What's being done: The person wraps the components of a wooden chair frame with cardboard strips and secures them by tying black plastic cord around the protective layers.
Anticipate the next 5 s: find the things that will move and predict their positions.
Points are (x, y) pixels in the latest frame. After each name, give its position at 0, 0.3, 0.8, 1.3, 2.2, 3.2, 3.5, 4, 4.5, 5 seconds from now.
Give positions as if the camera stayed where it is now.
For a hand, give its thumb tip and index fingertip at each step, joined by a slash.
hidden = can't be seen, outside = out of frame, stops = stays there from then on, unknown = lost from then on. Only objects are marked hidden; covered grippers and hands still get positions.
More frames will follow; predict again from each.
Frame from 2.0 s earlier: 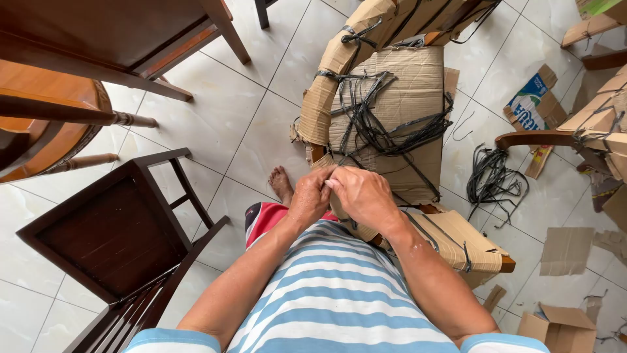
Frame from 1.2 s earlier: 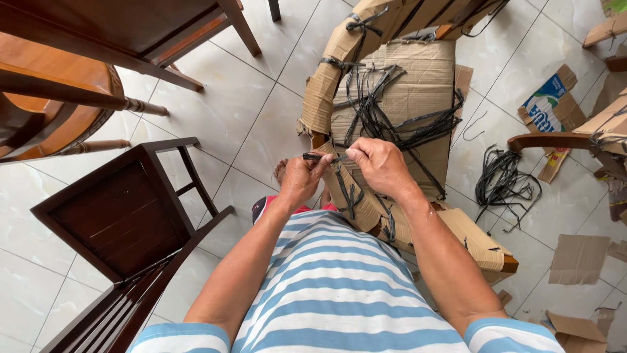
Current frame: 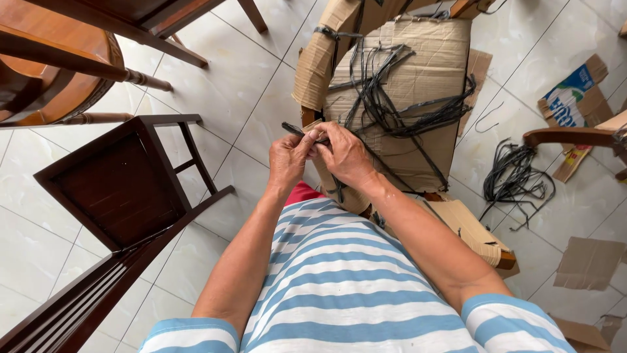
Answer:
black plastic cord: (309, 136) (309, 133) (314, 147) (314, 146) (311, 152) (311, 141) (313, 143) (318, 142) (323, 141) (315, 137)
left hand: (315, 132)/(315, 144) (309, 123)/(308, 124) (302, 124)/(291, 108) (311, 158)/(310, 151) (311, 151)/(310, 166) (288, 144)/(292, 151) (282, 147)/(286, 153) (279, 144)/(285, 148) (302, 133)/(299, 130) (321, 142)/(321, 136)
right hand: (317, 147)/(315, 129) (315, 142)/(319, 131) (322, 148)/(321, 149) (320, 146)/(321, 155) (315, 141)/(319, 146) (322, 133)/(325, 137) (331, 134)/(335, 138) (345, 137)/(347, 143) (350, 132)/(353, 141) (314, 130)/(318, 137)

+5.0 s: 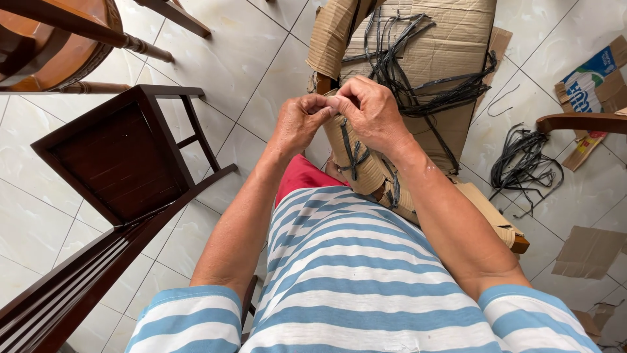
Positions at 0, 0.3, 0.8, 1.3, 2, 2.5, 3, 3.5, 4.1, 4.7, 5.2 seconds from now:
black plastic cord: (331, 106) (327, 100) (332, 109) (328, 111) (331, 103) (328, 109) (326, 106) (329, 112) (327, 114) (328, 119) (335, 117)
left hand: (336, 112)/(336, 107) (334, 109)/(334, 107) (329, 102)/(329, 103) (328, 99)/(330, 106) (325, 118)/(319, 100) (323, 117)/(319, 100) (319, 113)/(318, 98) (321, 113)/(327, 111) (323, 117)/(322, 118) (313, 131)/(312, 131) (343, 79)/(308, 58)
right hand: (332, 95)/(336, 104) (335, 97)/(325, 97) (342, 100)/(342, 108) (329, 108)/(331, 109) (332, 103)/(335, 102) (331, 103)/(328, 103) (331, 109)/(328, 109) (333, 109)/(330, 113) (333, 108)/(334, 110) (344, 108)/(345, 113) (386, 125)/(382, 125)

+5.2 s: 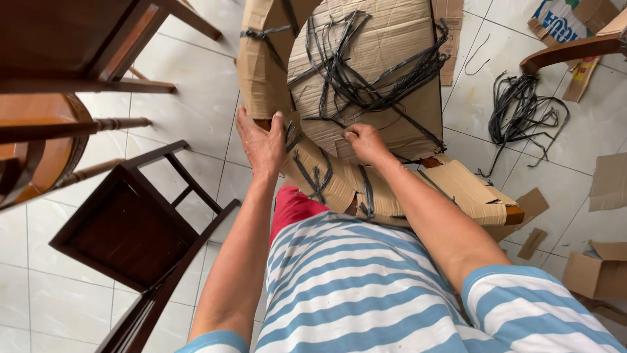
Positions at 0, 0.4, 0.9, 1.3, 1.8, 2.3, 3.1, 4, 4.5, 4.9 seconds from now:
cardboard-wrapped wooden chair: (362, 93) (369, 79) (366, 67) (368, 65) (373, 67) (357, 68) (362, 78) stops
black plastic cord: hidden hidden (359, 87) (358, 86) (387, 70) (427, 40) (262, 98) (321, 104) (334, 146) (313, 127)
left hand: (278, 115)/(241, 105) (273, 115)/(239, 101) (273, 118)/(243, 105) (276, 114)/(245, 99) (277, 111)/(248, 102) (276, 112)/(241, 95) (264, 69)/(283, 78) (212, 72)/(208, 91) (275, 86)/(278, 96) (286, 73)/(301, 85)
right hand: (346, 134)/(343, 135) (374, 118)/(371, 116) (359, 99)/(354, 101) (361, 91)/(357, 85) (389, 75)/(386, 71) (423, 58)/(422, 49) (275, 114)/(272, 126) (469, 97)/(462, 88) (397, 95)/(385, 96) (343, 151)/(333, 154)

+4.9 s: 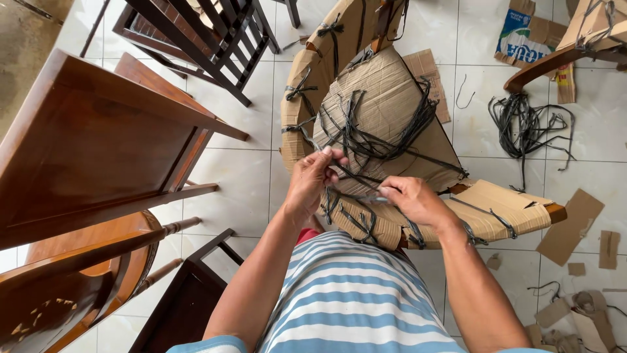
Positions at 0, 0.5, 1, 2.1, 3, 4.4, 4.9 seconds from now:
cardboard-wrapped wooden chair: (380, 135) (380, 135) (380, 135) (380, 135) (367, 142) (366, 136) (349, 133)
black plastic cord: (358, 179) (372, 168) (375, 174) (351, 167) hidden (305, 155) (282, 169)
left hand: (330, 147)/(341, 153) (317, 140)/(323, 140) (337, 159)/(338, 163) (293, 191)/(298, 195) (276, 205)/(282, 206) (285, 159)/(294, 162) (260, 176)/(267, 175)
right hand: (385, 192)/(378, 196) (429, 186)/(425, 191) (420, 183)/(416, 161) (373, 169)/(373, 169) (334, 168)/(337, 167) (337, 172)/(340, 175) (329, 157)/(330, 161)

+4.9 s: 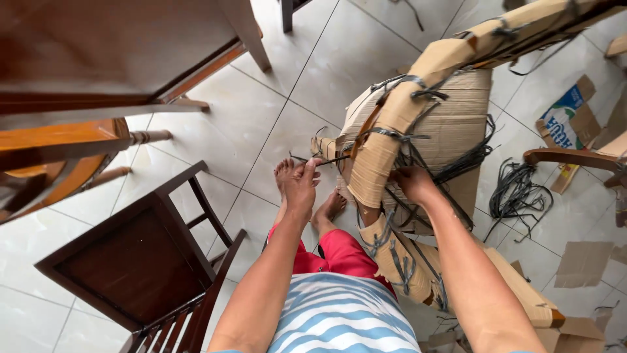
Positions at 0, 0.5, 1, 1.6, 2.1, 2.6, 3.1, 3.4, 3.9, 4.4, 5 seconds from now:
cardboard-wrapped wooden chair: (426, 157) (446, 171) (467, 180) stops
black plastic cord: (335, 159) (348, 164) (396, 204) (383, 191) (392, 189) (394, 185) (400, 183) (390, 182) (384, 177) (376, 170) (375, 183)
left hand: (312, 160)/(318, 160) (315, 155)/(322, 156) (349, 179)/(345, 192) (386, 193)/(390, 194) (384, 189)/(379, 197) (390, 188)/(392, 186) (388, 184)/(393, 177) (383, 177)/(385, 173) (386, 176)/(389, 173) (380, 163)/(379, 146) (382, 196)/(372, 176)
right hand: (392, 173)/(387, 174) (423, 193)/(414, 203) (422, 209)/(413, 214) (388, 205)/(386, 207) (416, 193)/(410, 179) (413, 184)/(406, 185) (430, 183)/(422, 183) (422, 198)/(430, 186) (383, 188)/(398, 164) (385, 186)/(384, 175) (384, 182)/(378, 184)

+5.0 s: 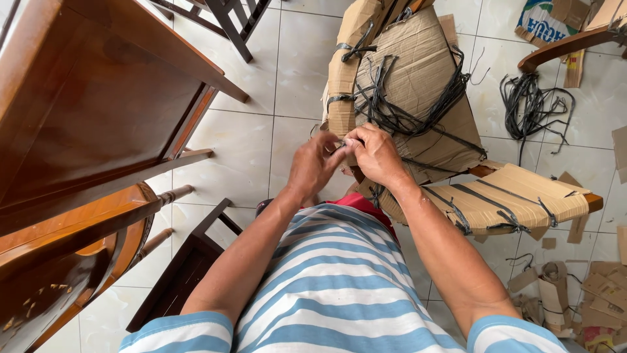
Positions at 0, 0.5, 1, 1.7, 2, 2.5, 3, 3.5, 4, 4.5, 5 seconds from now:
black plastic cord: (342, 143) (341, 141) (343, 142) (356, 137) (348, 133) (343, 131) (341, 129) (345, 136) (340, 130) (345, 134) (346, 136)
left hand: (349, 150)/(337, 139) (340, 145)/(338, 146) (324, 150)/(321, 154) (354, 145)/(352, 135) (350, 140)/(348, 140) (348, 131)/(344, 135) (335, 132)/(330, 113) (339, 144)/(330, 109) (338, 143)/(329, 110) (339, 142)/(339, 141) (342, 145)/(339, 148)
right hand: (350, 140)/(347, 143) (350, 138)/(349, 137) (367, 137)/(368, 139) (366, 129)/(366, 136) (370, 119)/(361, 117) (354, 132)/(354, 139) (346, 136)/(347, 134) (348, 134)/(350, 131) (346, 138)/(345, 136) (348, 139)/(344, 143) (343, 139)/(340, 143)

